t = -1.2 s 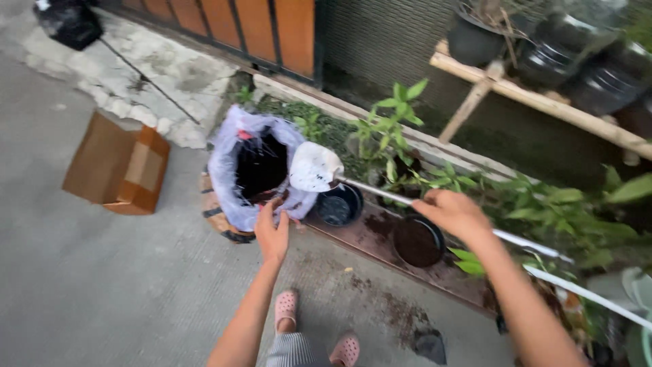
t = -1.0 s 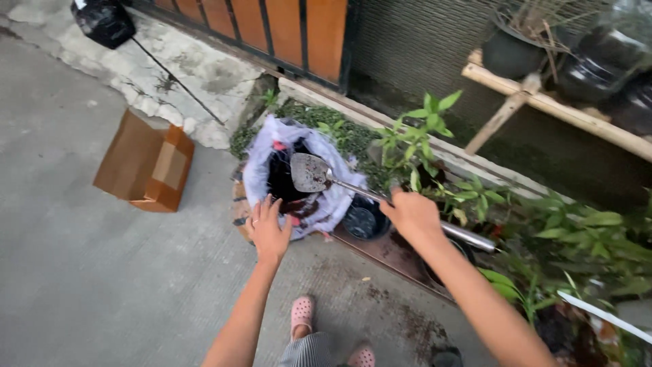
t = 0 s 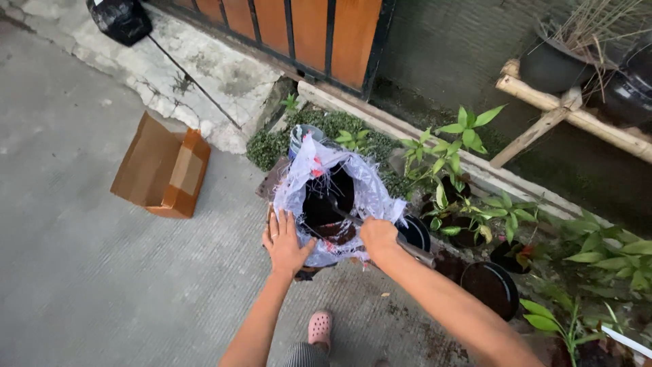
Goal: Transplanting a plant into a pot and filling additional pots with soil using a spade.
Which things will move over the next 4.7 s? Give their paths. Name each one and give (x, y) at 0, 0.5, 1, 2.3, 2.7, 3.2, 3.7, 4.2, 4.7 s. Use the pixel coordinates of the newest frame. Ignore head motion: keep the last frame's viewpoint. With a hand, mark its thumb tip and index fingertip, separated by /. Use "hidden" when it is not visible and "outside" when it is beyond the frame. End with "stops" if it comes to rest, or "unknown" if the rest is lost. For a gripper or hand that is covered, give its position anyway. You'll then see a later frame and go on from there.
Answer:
long-handled metal spade: (361, 223) (356, 223) (359, 226) (407, 240) (470, 263) (572, 320) (594, 325) (557, 295) (459, 275)
left hand: (314, 242)/(288, 211) (311, 244)/(289, 212) (311, 243)/(290, 211) (306, 233)/(292, 219) (345, 241)/(339, 227) (403, 262)/(398, 248) (407, 268)/(401, 256) (399, 271)/(394, 258) (365, 282)/(373, 278)
right hand: (370, 225)/(374, 223) (362, 231)/(371, 232) (362, 231)/(372, 232) (421, 246)/(432, 260) (495, 271)/(503, 289) (583, 334)/(605, 343) (600, 338)/(632, 335) (578, 317)/(588, 334) (476, 295)/(466, 309)

